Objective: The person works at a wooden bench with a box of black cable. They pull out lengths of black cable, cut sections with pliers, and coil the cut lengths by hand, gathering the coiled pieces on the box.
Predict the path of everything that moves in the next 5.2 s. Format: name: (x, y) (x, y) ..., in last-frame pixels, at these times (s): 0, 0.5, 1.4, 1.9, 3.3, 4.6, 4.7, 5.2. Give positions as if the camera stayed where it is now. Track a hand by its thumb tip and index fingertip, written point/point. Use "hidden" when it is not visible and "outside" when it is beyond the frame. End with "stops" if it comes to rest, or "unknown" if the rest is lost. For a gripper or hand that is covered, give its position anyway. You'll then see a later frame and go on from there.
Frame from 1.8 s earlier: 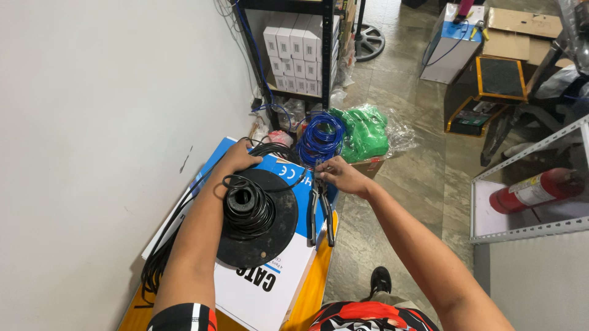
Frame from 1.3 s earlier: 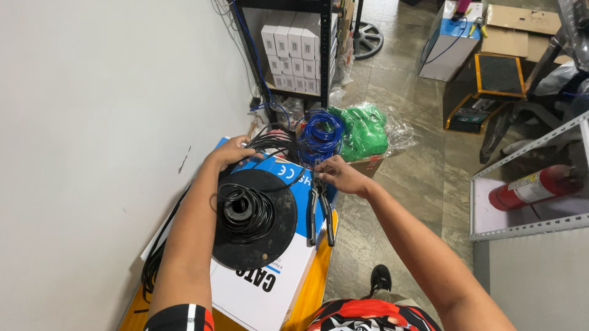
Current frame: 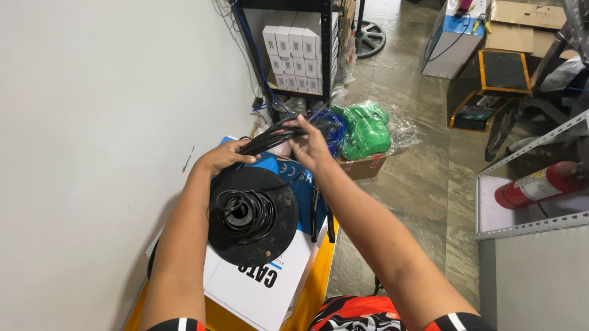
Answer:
bundle of cut black cable lengths: (257, 145) (245, 129) (316, 178) (280, 174) stops
left hand: (254, 161)/(261, 149) (241, 150)/(245, 140) (322, 152)/(321, 146) (337, 178)/(333, 177) (331, 142)/(334, 139) (344, 157)/(345, 157) stops
right hand: (298, 113)/(289, 119) (296, 106)/(284, 105) (341, 169)/(335, 173) (366, 194)/(364, 199) (337, 149)/(335, 146) (344, 161)/(347, 156) stops

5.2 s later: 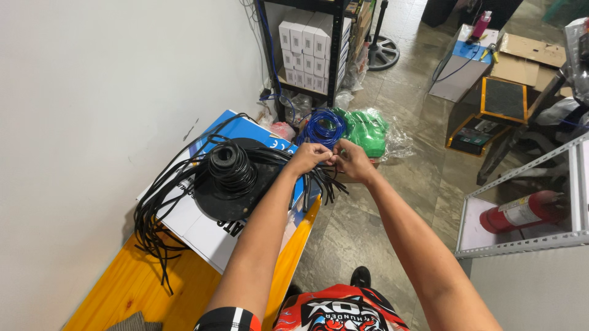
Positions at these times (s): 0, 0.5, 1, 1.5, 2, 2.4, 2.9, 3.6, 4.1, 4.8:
left hand: (332, 153)/(335, 154) (331, 150)/(332, 152) (327, 142)/(330, 145) (327, 141)/(329, 143) (322, 138)/(326, 136) (332, 152)/(332, 146) (316, 144)/(319, 136) (306, 142)/(304, 132) (347, 150)/(349, 148) (344, 155)/(345, 155)
right hand: (331, 158)/(335, 154) (333, 156)/(335, 152) (335, 149)/(339, 148) (334, 147)/(333, 147) (345, 142)/(344, 143) (368, 128)/(368, 128) (352, 155)/(355, 148) (355, 157)/(358, 151) (347, 155)/(349, 151) (344, 159)/(351, 154)

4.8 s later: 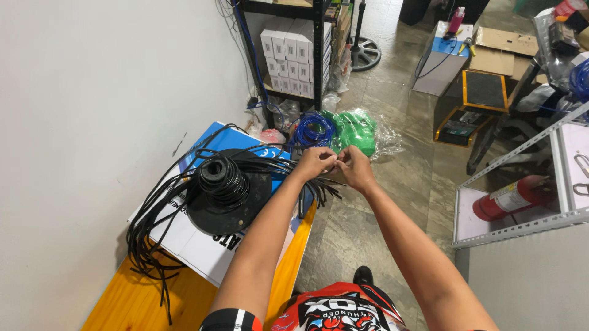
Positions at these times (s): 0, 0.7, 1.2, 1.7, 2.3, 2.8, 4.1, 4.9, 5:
left hand: (336, 157)/(336, 157) (333, 156)/(336, 156) (333, 157)/(335, 157) (333, 154)/(334, 154) (332, 150)/(333, 151) (328, 145)/(330, 145) (316, 137)/(316, 137) (333, 160)/(332, 154) (331, 157)/(332, 153)
right hand: (336, 161)/(343, 156) (334, 160)/(340, 156) (336, 162)/(338, 157) (337, 163)/(334, 158) (336, 157)/(336, 154) (339, 154)/(342, 153) (335, 178)/(335, 180) (338, 153)/(339, 150) (336, 153)/(338, 151)

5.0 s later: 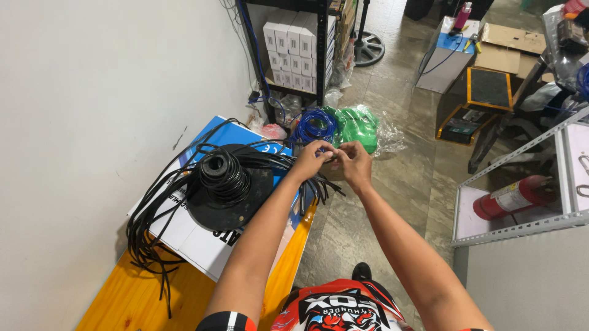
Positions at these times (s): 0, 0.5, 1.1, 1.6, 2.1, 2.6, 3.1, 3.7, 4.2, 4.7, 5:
left hand: (333, 153)/(334, 149) (331, 151)/(331, 148) (330, 153)/(330, 153) (328, 153)/(329, 154) (328, 148)/(330, 149) (323, 141)/(326, 142) (322, 141)/(324, 143) (310, 137)/(313, 139) (304, 133)/(304, 136) (323, 146)/(315, 127) (325, 152)/(318, 127)
right hand: (338, 149)/(340, 147) (333, 153)/(336, 151) (331, 158)/(336, 155) (329, 158)/(333, 155) (332, 160)/(331, 152) (329, 148)/(332, 148) (328, 148)/(330, 148) (327, 147)/(327, 146) (322, 180)/(326, 174) (331, 175)/(333, 174) (331, 158)/(332, 156)

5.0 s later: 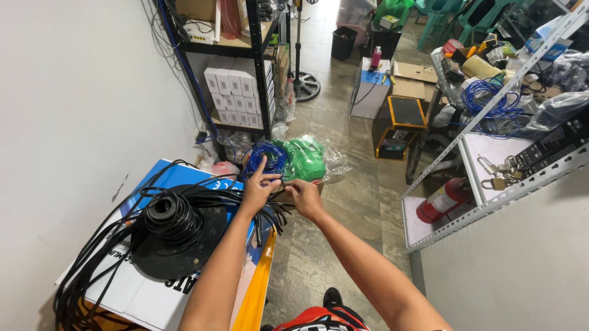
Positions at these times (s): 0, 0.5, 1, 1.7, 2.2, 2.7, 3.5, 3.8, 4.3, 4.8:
left hand: (279, 182)/(269, 159) (270, 177)/(274, 176) (273, 180)/(277, 178) (274, 180)/(277, 179) (277, 183)/(278, 187) (276, 182)/(276, 185) (270, 174)/(275, 175) stops
right hand: (286, 187)/(287, 185) (277, 181)/(278, 178) (278, 183)/(281, 181) (277, 183)/(280, 178) (278, 188)/(282, 183) (277, 188)/(279, 183) (279, 184)/(284, 182) (283, 182)/(287, 181) (283, 183)/(289, 180) (312, 187)/(309, 177)

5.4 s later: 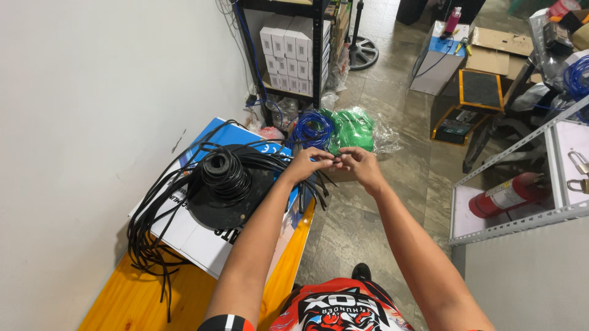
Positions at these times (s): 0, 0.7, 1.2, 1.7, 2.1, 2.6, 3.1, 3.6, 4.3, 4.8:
left hand: (331, 164)/(331, 156) (328, 150)/(331, 145) (333, 145)/(335, 142) (333, 151)/(333, 150) (331, 152)/(331, 151) (331, 154)/(330, 155) stops
right hand: (344, 156)/(340, 151) (335, 143)/(340, 139) (334, 151)/(341, 146) (334, 154)/(340, 148) (333, 154)/(338, 149) (334, 159)/(335, 153) (334, 157)/(333, 154) (332, 154)/(335, 150) (330, 160)/(334, 155) (327, 164)/(332, 157)

